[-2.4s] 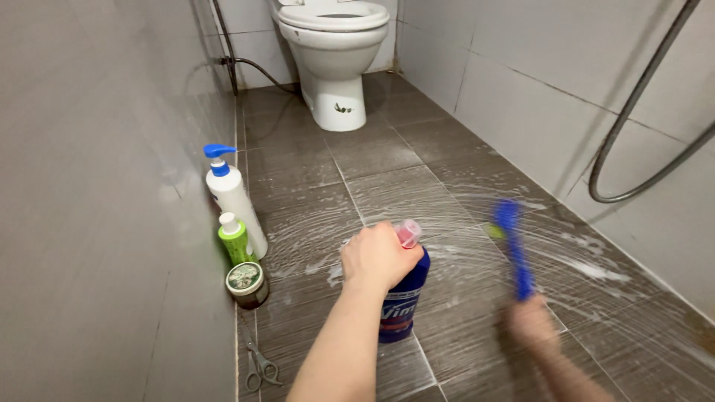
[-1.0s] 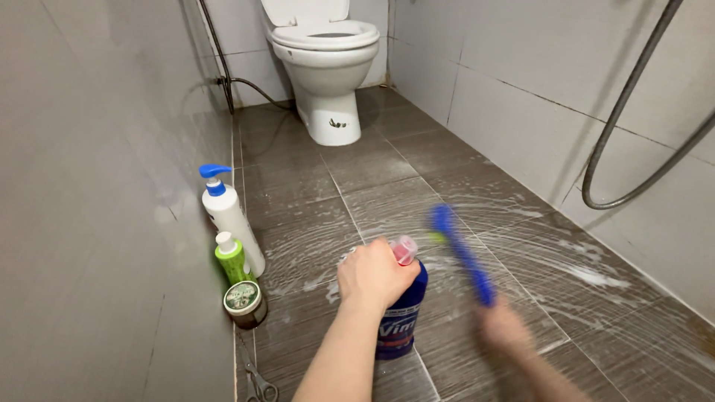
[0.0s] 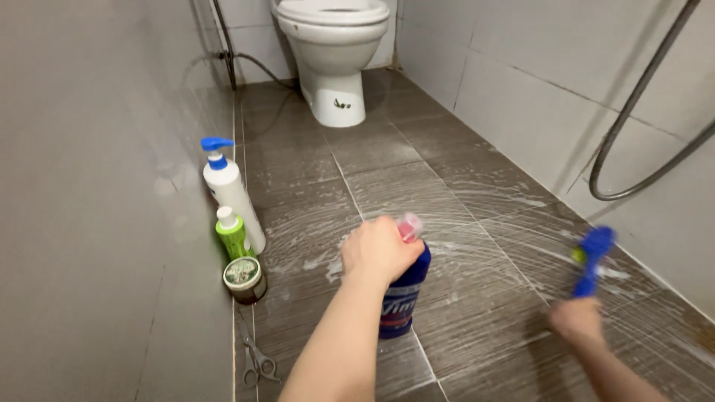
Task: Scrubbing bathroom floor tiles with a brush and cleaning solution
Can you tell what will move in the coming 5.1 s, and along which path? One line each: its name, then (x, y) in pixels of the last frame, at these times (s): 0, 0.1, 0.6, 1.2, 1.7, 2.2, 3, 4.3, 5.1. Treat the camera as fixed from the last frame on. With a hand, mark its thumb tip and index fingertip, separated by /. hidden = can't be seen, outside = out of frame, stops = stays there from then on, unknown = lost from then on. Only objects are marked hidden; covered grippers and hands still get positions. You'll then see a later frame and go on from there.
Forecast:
blue scrub brush with green bristles: (590, 262) (518, 236) (560, 249) (452, 237) (427, 238) (607, 273) (595, 271) (516, 246) (542, 252)
left hand: (417, 240)/(393, 243) (417, 238)/(393, 239) (413, 241)/(394, 240) (413, 242)/(394, 244) (425, 247)/(395, 246) (439, 249)/(394, 251) (429, 259)/(407, 257) (436, 264)/(408, 260) (435, 261)/(408, 259)
right hand: (556, 310)/(565, 308) (514, 307)/(515, 308) (548, 296)/(565, 308) (470, 291)/(487, 285) (451, 293)/(464, 286) (563, 313)/(593, 324) (556, 313)/(579, 326) (534, 346)/(541, 335) (524, 301)/(546, 310)

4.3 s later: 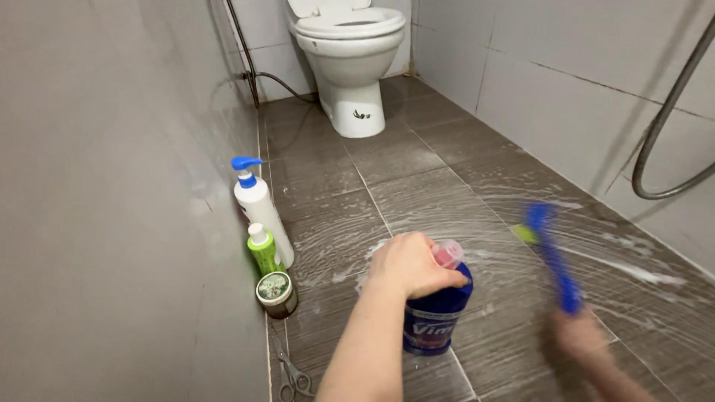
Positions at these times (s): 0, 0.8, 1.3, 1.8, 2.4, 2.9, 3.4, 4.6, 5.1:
blue scrub brush with green bristles: (551, 254) (581, 260) (416, 230) (618, 277) (638, 278) (398, 229) (568, 263) (457, 241) (479, 239)
dark blue Vim cleaner bottle: (437, 304) (436, 302) (435, 303) (437, 303) (431, 299) (430, 301) (429, 299) (430, 300) (446, 285)
left hand: (465, 281)/(436, 277) (464, 278)/(435, 275) (465, 280)/(437, 274) (465, 283)/(436, 277) (461, 278)/(434, 275) (460, 280)/(434, 275) (457, 277)/(431, 274) (452, 269)/(431, 266) (459, 255)/(428, 254)
right hand: (578, 362)/(585, 350) (564, 313)/(589, 322) (455, 289)/(466, 283) (571, 317)/(613, 338) (594, 317)/(611, 328) (458, 302)/(467, 292) (549, 316)/(576, 329) (485, 296)/(489, 294) (500, 306)/(517, 305)

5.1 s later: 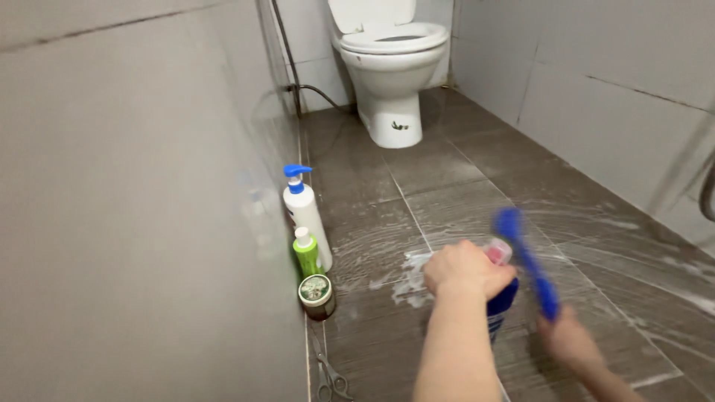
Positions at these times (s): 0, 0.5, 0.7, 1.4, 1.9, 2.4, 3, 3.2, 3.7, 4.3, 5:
blue scrub brush with green bristles: (524, 257) (699, 293) (616, 272) (679, 288) (594, 269) (438, 234) (559, 267) (431, 235) (624, 284) outside (672, 287)
right hand: (547, 329)/(566, 330) (468, 296)/(474, 290) (470, 300)/(477, 292) (636, 352)/(661, 357) (597, 327)/(615, 332) (510, 316)/(522, 306) (561, 327)/(587, 333) (506, 314)/(517, 304) (596, 334)/(626, 351) (653, 354)/(701, 377) (651, 369)/(666, 367)

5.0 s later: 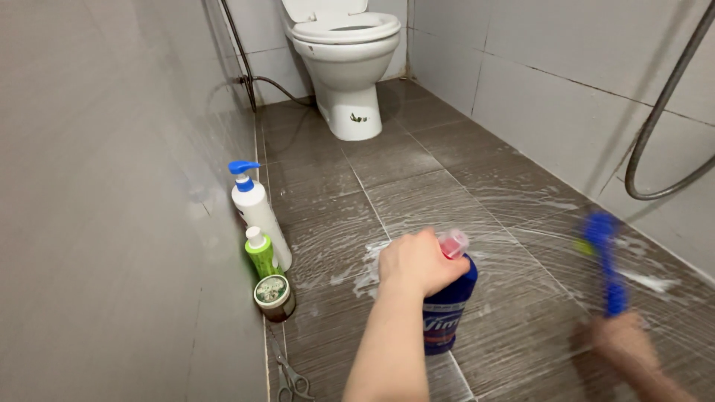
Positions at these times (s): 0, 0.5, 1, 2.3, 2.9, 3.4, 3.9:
blue scrub brush with green bristles: (607, 260) (383, 229) (578, 244) (608, 260) (497, 241) (398, 220) (590, 256)
left hand: (460, 261)/(434, 255) (460, 259)/(433, 253) (460, 257)/(433, 249) (473, 257)/(433, 247) (464, 252)/(428, 240) (459, 252)/(431, 244) (455, 252)/(431, 247)
right hand: (591, 336)/(604, 333) (469, 298)/(476, 296) (561, 302)/(564, 300) (579, 304)/(607, 318) (516, 298)/(537, 292) (469, 295)/(483, 288) (560, 306)/(591, 315)

